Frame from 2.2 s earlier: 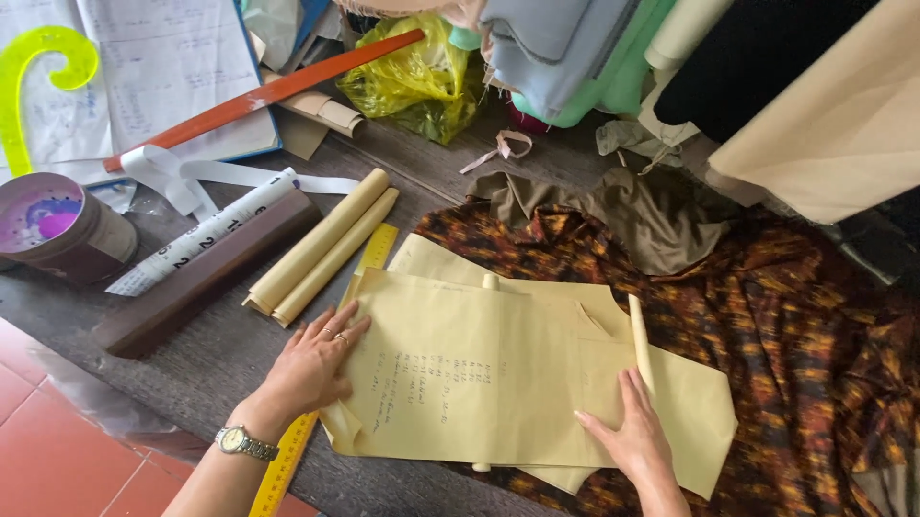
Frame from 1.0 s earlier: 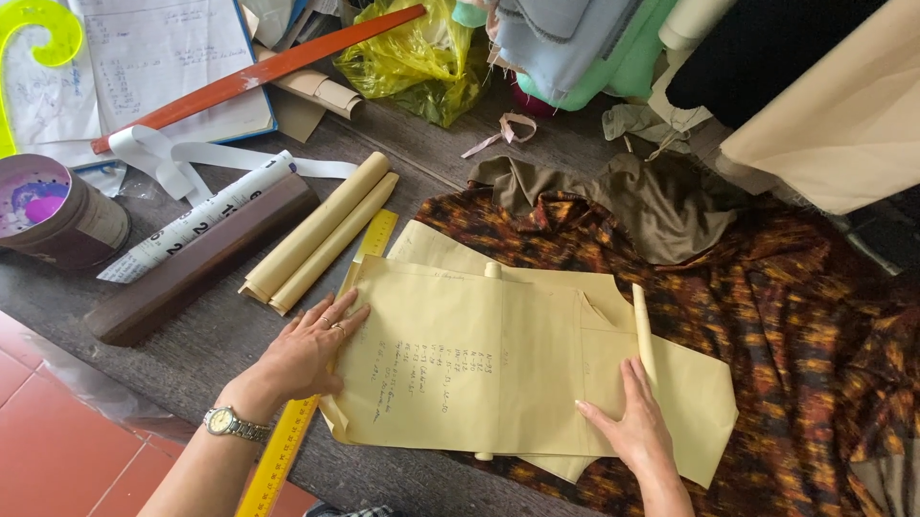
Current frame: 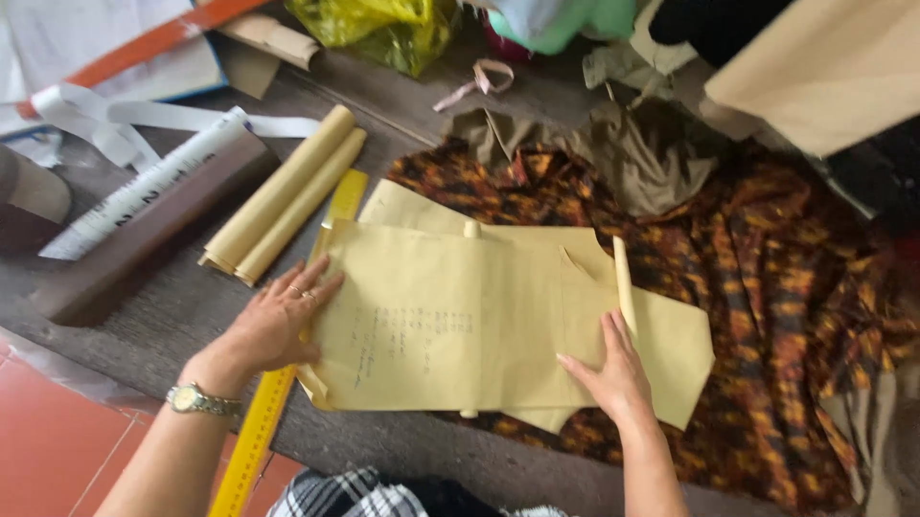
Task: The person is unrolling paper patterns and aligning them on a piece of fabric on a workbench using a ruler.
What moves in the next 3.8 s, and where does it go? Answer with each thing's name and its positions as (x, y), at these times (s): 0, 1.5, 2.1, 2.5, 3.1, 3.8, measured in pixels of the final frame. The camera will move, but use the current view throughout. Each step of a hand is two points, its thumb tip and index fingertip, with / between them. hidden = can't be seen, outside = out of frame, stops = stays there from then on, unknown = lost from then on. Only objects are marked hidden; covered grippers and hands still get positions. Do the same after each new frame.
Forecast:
curled tan paper bodice pattern: (578, 247) (594, 257) (593, 252) stops
left hand: (315, 360)/(343, 273) (322, 354)/(328, 275) (331, 356)/(338, 274) stops
right hand: (562, 355)/(606, 313) (595, 360)/(651, 330) (594, 358)/(651, 327) (594, 356)/(649, 325) (605, 356)/(665, 325) (647, 355)/(707, 332)

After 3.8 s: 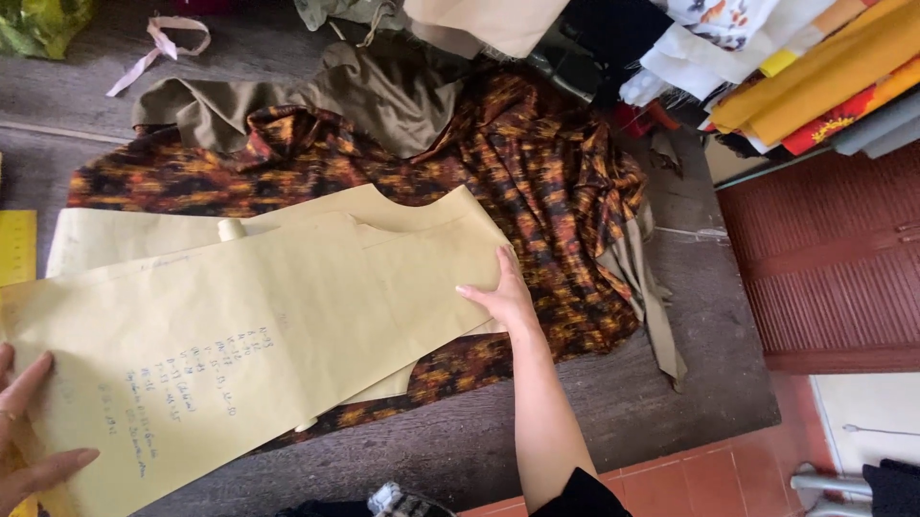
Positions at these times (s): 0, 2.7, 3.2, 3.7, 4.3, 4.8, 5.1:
tan paper pattern with handwritten measurements: (259, 337) (269, 333) (264, 338) (257, 332) (279, 337) (287, 321) (296, 319)
curled tan paper bodice pattern: (377, 210) (387, 203) (376, 204) (375, 205) (347, 207) (336, 204) (309, 201)
right hand: (460, 289)/(502, 246) (522, 254)/(511, 240) (498, 284)/(489, 247) (492, 271)/(495, 231) (490, 276)/(505, 239) (482, 289)/(506, 240) (476, 287)/(482, 264)

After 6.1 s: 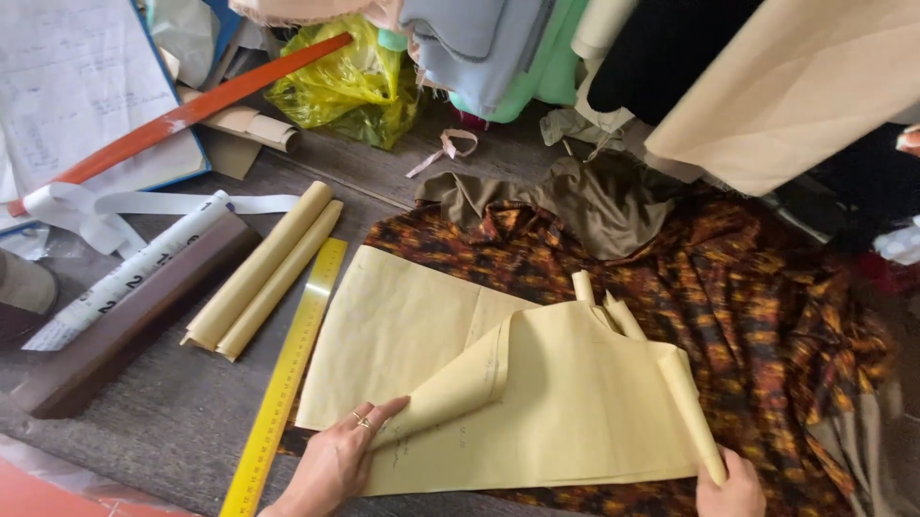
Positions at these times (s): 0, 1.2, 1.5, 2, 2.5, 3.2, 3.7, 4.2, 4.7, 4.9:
tan paper pattern with handwritten measurements: (525, 405) (478, 406) (441, 409) (533, 337) (520, 445) (489, 419) (449, 406) (467, 406) (469, 424) (482, 420)
left hand: (361, 445)/(402, 399) (356, 402)/(368, 384) (375, 411)/(385, 396) (446, 408)/(447, 394) (351, 375)/(361, 373) (398, 385)/(382, 381) (394, 377)/(399, 368) (383, 375)/(399, 353) (422, 424)/(443, 396) (461, 462)/(469, 429)
right hand: (702, 464)/(714, 445) (612, 513)/(650, 441) outside/(577, 431) unknown

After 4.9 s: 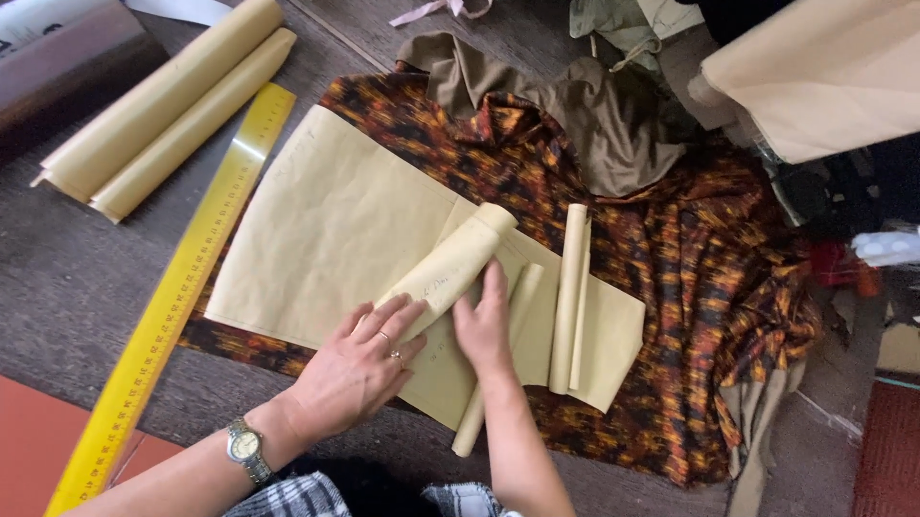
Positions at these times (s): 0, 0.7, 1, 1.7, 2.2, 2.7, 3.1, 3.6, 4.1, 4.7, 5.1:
tan paper pattern with handwritten measurements: (438, 330) (448, 326) (441, 330) (451, 322) (452, 323) (427, 301) (425, 305) (408, 288) stops
left hand: (409, 369)/(422, 338) (368, 351)/(397, 335) (349, 351)/(365, 329) (378, 324)/(389, 314) (384, 315)/(397, 299) (375, 248)/(363, 242) (375, 245)/(382, 238) (342, 291)/(373, 236) (333, 291)/(356, 236) stops
right hand: (457, 277)/(482, 247) (471, 263)/(484, 239) (468, 262)/(478, 248) (473, 254)/(481, 246) (471, 253)/(479, 246) (497, 248)/(471, 261) (456, 269)/(466, 244) (360, 301)/(416, 203) (356, 306)/(412, 202) stops

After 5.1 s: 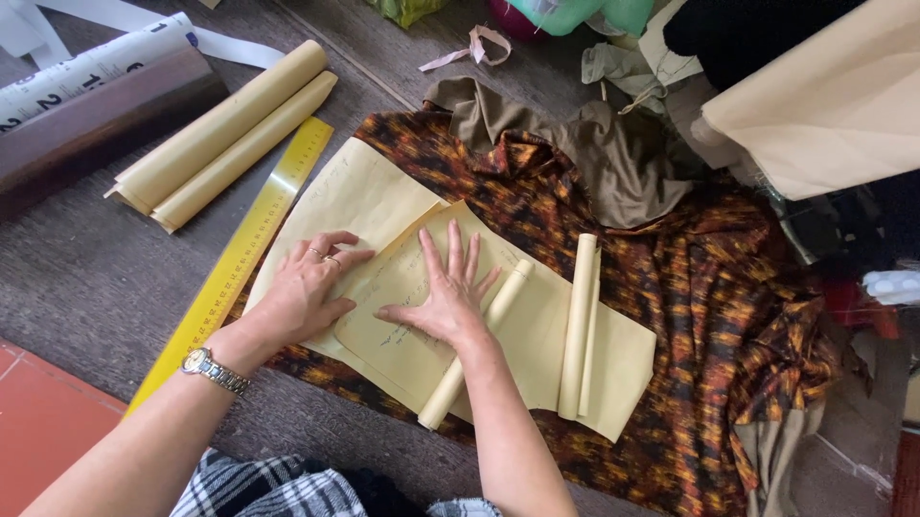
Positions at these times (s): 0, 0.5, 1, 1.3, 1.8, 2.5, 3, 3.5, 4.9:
yellow straight ruler: (213, 290) (213, 290) (213, 290) (213, 290) (222, 277) (251, 399) (227, 430) (269, 383) (296, 355)
left hand: (352, 308)/(374, 254) (355, 314)/(377, 258) (348, 327)/(379, 260) (343, 331)/(372, 260) (254, 289)/(217, 238) (235, 421)/(239, 382) (229, 434)/(228, 385) (282, 381)/(281, 338) (312, 347)/(322, 307)
right hand: (370, 319)/(427, 227) (365, 315)/(424, 226) (351, 321)/(415, 230) (348, 324)/(404, 231) (355, 313)/(403, 225) (363, 313)/(412, 240) (356, 311)/(405, 224) (353, 316)/(424, 224) (357, 314)/(416, 224)

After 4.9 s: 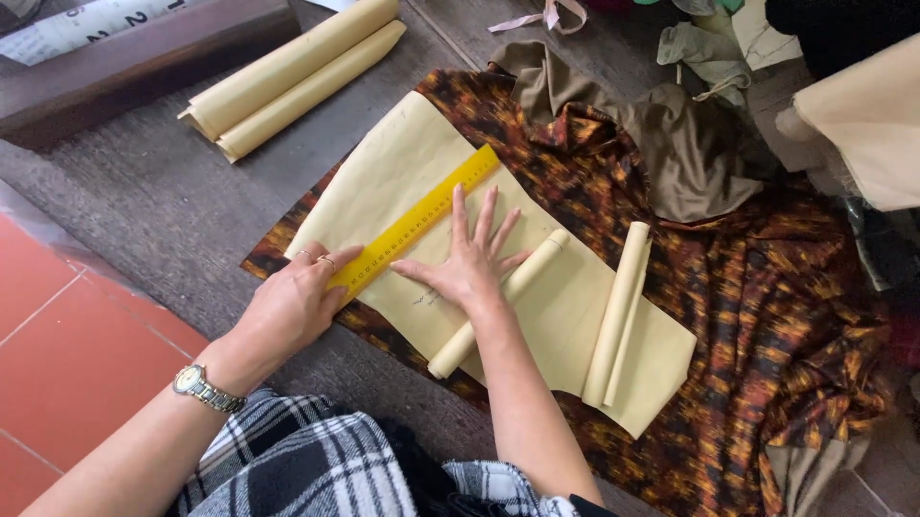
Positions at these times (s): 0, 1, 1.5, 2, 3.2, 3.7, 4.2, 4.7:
yellow straight ruler: (331, 294) (312, 279) (308, 305) (264, 277) (270, 257) (284, 244) stops
tan paper pattern with handwritten measurements: (453, 273) (455, 272) (469, 275) stops
left hand: (345, 292)/(359, 255) (322, 266)/(333, 237) (338, 303)/(334, 265) (291, 270)/(281, 233) (283, 248)/(282, 218) (283, 249)/(286, 224) (280, 252)/(293, 217) (279, 254)/(290, 216)
right hand: (392, 267)/(462, 185) (409, 247)/(482, 180) (444, 226)/(504, 180) (432, 236)/(490, 181) (432, 239)/(464, 194) (429, 242)/(465, 198) stops

